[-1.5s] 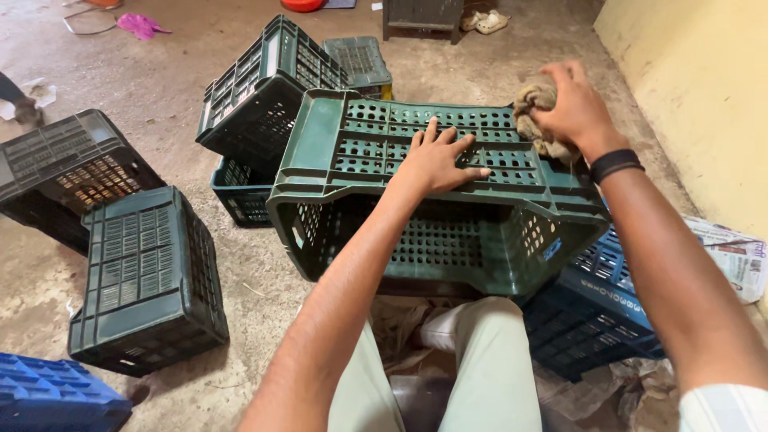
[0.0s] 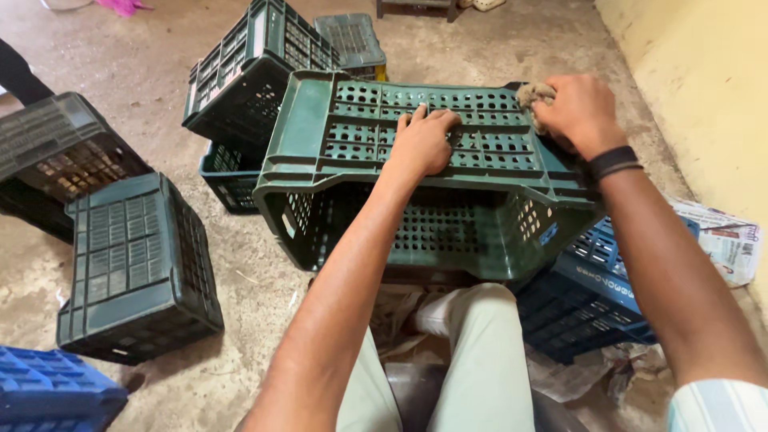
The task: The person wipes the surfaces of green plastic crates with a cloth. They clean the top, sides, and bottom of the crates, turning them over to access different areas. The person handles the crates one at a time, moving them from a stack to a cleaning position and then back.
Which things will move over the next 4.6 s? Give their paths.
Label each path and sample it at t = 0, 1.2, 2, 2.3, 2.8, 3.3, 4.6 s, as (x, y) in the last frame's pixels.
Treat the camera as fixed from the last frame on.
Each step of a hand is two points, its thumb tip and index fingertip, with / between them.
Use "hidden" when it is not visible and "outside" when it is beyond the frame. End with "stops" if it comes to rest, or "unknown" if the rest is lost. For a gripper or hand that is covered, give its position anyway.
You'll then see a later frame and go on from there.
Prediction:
tan cleaning cloth: (538, 103) (492, 91) (471, 110) (495, 90) (491, 129) (519, 132) (502, 103)
left hand: (440, 142)/(457, 120) (423, 112)/(412, 97) (440, 122)/(423, 100) (436, 121)/(421, 102) (421, 122)/(419, 101) (438, 109)/(438, 80) (441, 80)/(411, 84)
right hand: (536, 103)/(546, 89) (446, 96)/(442, 79) (482, 104)/(473, 85) (444, 79)/(439, 67) (494, 169)/(467, 146) (464, 149)/(446, 125) (440, 91)/(440, 86)

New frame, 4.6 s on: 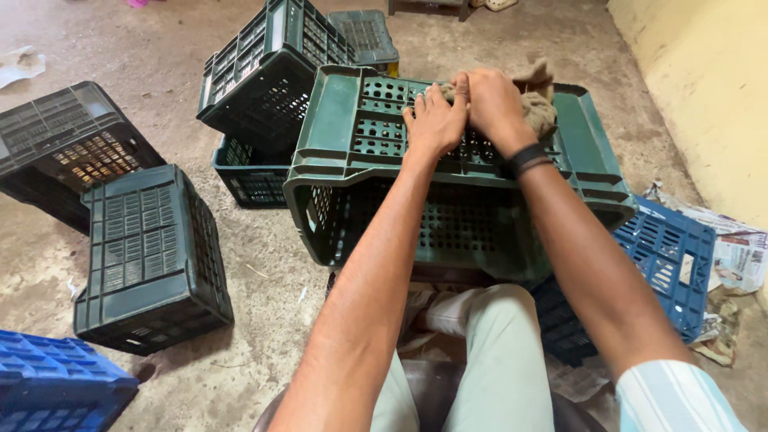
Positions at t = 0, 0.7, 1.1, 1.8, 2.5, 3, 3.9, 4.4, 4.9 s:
tan cleaning cloth: (526, 106) (541, 133) (488, 133) (483, 104) (439, 111) (442, 113) (426, 121) (460, 125) (435, 93)
left hand: (465, 81)/(433, 84) (460, 82)/(456, 68) (379, 98)/(367, 80) (371, 100)/(375, 75) (370, 79)/(359, 59) (348, 58)/(349, 60) (351, 61)/(352, 59) (349, 55)/(350, 54) (330, 71)/(314, 65)
right hand: (464, 92)/(463, 87) (531, 173)/(513, 143) (452, 164)/(426, 139) (412, 83)/(407, 77) (428, 154)/(400, 135) (379, 140)/(365, 131) (368, 144)/(351, 124) (480, 163)/(444, 142) (392, 84)/(368, 68)

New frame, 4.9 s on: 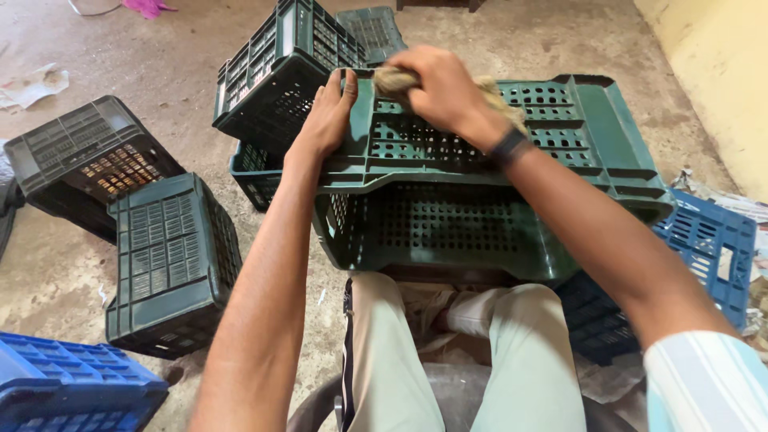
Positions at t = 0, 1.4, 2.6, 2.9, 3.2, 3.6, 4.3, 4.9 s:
green plastic crate: (482, 175) (479, 178) (473, 174) (469, 174) (473, 171) (473, 168) (469, 175) (451, 179)
tan cleaning cloth: (462, 94) (437, 91) (458, 129) (571, 136) (516, 136) (401, 144) (639, 166) (624, 217)
left hand: (352, 76)/(334, 70) (342, 77)/(329, 70) (366, 96)/(331, 71) (366, 94)/(331, 70) (327, 60)/(331, 59) (334, 79)/(337, 55) (356, 83)/(323, 76) (340, 93)/(318, 92)
right hand: (416, 86)/(392, 71) (366, 81)/(351, 76) (436, 169)/(407, 150) (597, 177)/(570, 150) (461, 182)/(434, 154) (339, 177)/(316, 159) (693, 214)/(690, 173) (645, 246)/(653, 226)

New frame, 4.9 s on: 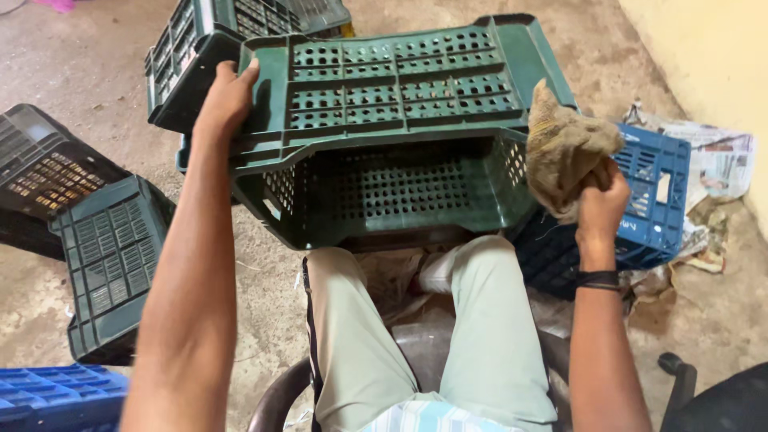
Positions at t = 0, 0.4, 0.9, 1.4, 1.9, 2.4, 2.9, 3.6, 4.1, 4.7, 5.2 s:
green plastic crate: (394, 137) (417, 127) (410, 122) (460, 96) (464, 76) (447, 88) (441, 96) (414, 83) (427, 63) (399, 70) (413, 73)
tan cleaning cloth: (564, 150) (565, 175) (551, 221) (529, 233) (510, 180) (514, 79) (564, 56) (483, 133) (416, 108) (500, 128) (426, 161)
left hand: (254, 60)/(235, 63) (481, 185)/(479, 169) (589, 168)/(570, 162) (566, 170)/(544, 196) (410, 90)/(419, 113) (388, 101)/(414, 139) (377, 102)/(407, 136) (328, 67)/(375, 95) (337, 44)/(376, 69) (295, 43)/(348, 91) (308, 43)/(362, 82)
right hand: (585, 176)/(591, 155) (573, 192)/(572, 174) (562, 215)/(565, 208) (520, 229)/(533, 219) (535, 161)/(562, 141) (459, 81)/(466, 45) (551, 94)/(540, 54) (499, 139)/(488, 113) (392, 130)/(381, 99) (499, 149)/(487, 132) (428, 190)/(415, 172)

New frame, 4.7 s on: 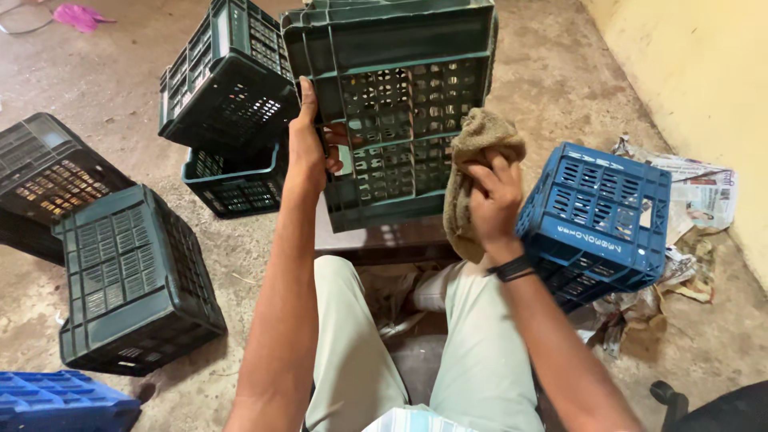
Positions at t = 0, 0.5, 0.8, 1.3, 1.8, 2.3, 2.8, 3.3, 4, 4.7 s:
green plastic crate: (391, 108) (403, 111) (403, 115) (410, 112) (419, 110) (410, 118) (403, 130) (408, 136) (400, 134) (408, 123)
tan cleaning cloth: (480, 162) (413, 189) (469, 175) (384, 209) (482, 207) (415, 201) (440, 180) (470, 194) (454, 141) (387, 174)
left hand: (300, 81)/(345, 124) (311, 82)/(357, 116) (309, 82)/(355, 117) (315, 82)/(359, 117) (334, 75)/(371, 119) (325, 84)/(366, 119) (315, 101)/(356, 134) (322, 104)/(363, 138) (315, 106)/(359, 142) (319, 105)/(357, 142)
right hand: (480, 181)/(468, 165) (415, 216)/(403, 199) (468, 200)/(469, 181) (384, 233)/(376, 215) (452, 217)/(451, 200) (441, 204)/(431, 177) (427, 196)/(439, 162) (466, 200)/(477, 171) (450, 134)/(458, 99) (393, 165)/(381, 126)

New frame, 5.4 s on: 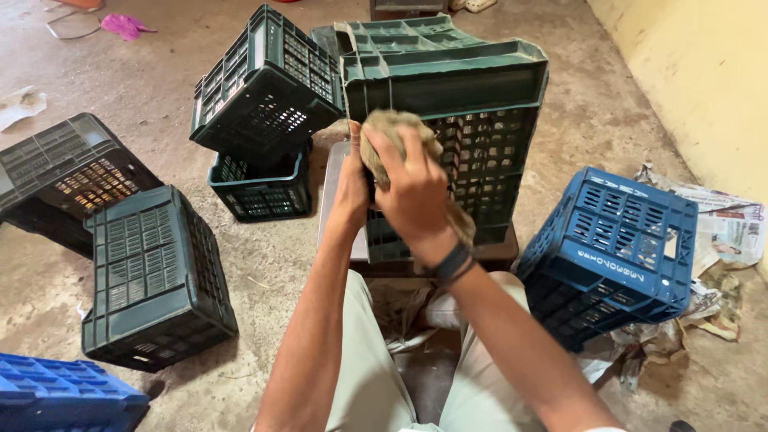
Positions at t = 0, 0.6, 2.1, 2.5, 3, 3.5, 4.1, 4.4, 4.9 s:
green plastic crate: (438, 134) (459, 137) (444, 130) (453, 129) (437, 141) (432, 168) (439, 159) (452, 124) (492, 101)
tan cleaning cloth: (406, 146) (413, 166) (495, 239) (434, 242) (502, 271) (535, 238) (501, 287) (463, 305) (469, 233)
left hand: (348, 129)/(391, 144) (371, 136)/(405, 134) (340, 82)/(399, 121) (355, 88)/(409, 123) (336, 123)/(385, 145) (339, 250)/(368, 240) (390, 72)/(390, 81) (407, 26)/(408, 25) (383, 192)/(385, 176)
right hand: (386, 166)/(374, 132) (415, 117)/(409, 72) (496, 233)/(498, 211) (418, 257)/(426, 234) (512, 260)/(528, 247) (530, 216)/(545, 206) (516, 266)/(534, 257) (497, 257)/(504, 250) (511, 206)/(498, 196)

